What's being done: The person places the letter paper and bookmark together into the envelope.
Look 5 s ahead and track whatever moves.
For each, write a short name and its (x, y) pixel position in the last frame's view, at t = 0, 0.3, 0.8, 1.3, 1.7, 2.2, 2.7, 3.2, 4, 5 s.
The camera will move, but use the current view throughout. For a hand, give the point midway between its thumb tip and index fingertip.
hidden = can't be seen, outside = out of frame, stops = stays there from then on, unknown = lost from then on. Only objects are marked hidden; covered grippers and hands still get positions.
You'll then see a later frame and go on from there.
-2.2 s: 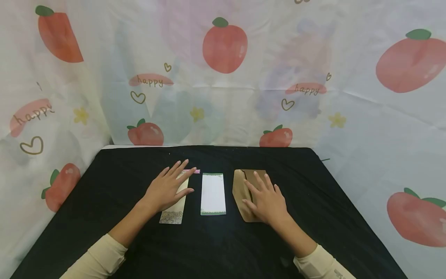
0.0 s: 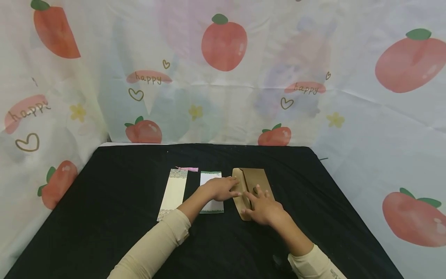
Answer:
left hand: (248, 187) (248, 188) (247, 187) (243, 187) (244, 188) (244, 189) (244, 189) (244, 189) (244, 189) (236, 180)

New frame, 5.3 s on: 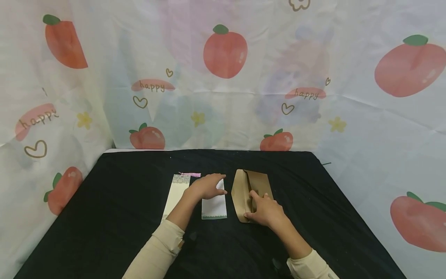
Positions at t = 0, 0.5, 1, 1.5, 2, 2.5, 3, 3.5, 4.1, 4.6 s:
white letter paper with green borders: (214, 200) (214, 200) (214, 200) (214, 200) (212, 196) (211, 196) (213, 201) (215, 199) (217, 191) (220, 193)
left hand: (234, 184) (223, 184) (213, 186) (215, 190) (217, 191) (218, 194) (220, 195) (223, 192) (225, 184) (227, 185)

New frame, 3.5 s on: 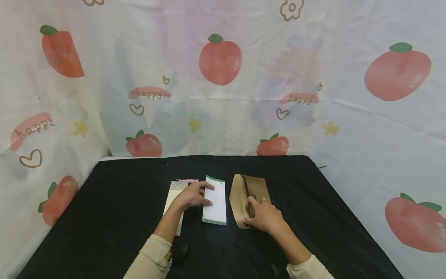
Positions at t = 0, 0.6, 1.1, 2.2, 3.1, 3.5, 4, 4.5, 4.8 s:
white letter paper with green borders: (215, 201) (217, 193) (219, 195) (230, 193) (234, 192) (236, 193) stops
left hand: (221, 197) (222, 189) (224, 190) (234, 188) (238, 187) (240, 188) stops

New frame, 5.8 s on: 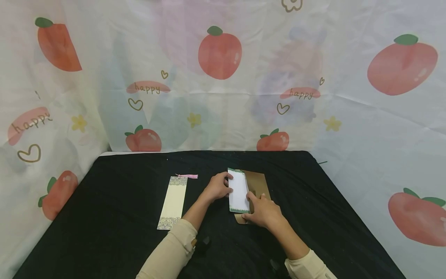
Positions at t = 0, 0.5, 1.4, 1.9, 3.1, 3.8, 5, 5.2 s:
left hand: (240, 184) (242, 184) (245, 184) (245, 185) (247, 185) (250, 186) stops

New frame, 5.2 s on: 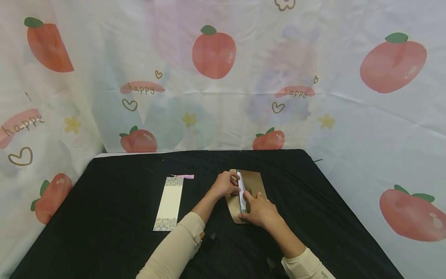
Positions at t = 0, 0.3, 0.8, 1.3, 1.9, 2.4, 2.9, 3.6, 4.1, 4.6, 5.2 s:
left hand: (248, 185) (244, 182) (238, 183) (233, 183) (226, 182) (222, 185) (210, 185) (191, 184) (180, 182) (177, 188) (182, 195)

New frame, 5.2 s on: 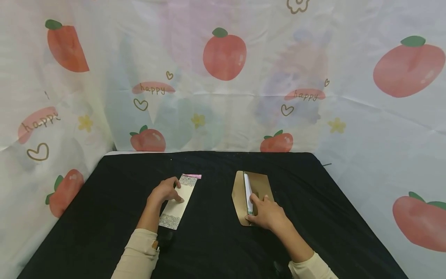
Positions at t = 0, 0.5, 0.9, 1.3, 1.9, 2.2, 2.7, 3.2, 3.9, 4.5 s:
cream bookmark with pink tassel: (178, 201) (179, 202) (177, 202) (171, 200) (169, 192) (169, 183) (172, 178) (180, 178) (194, 182) (202, 187)
left hand: (189, 194) (190, 195) (186, 194) (179, 192) (175, 183) (177, 174) (179, 169) (187, 169) (202, 172) (209, 176)

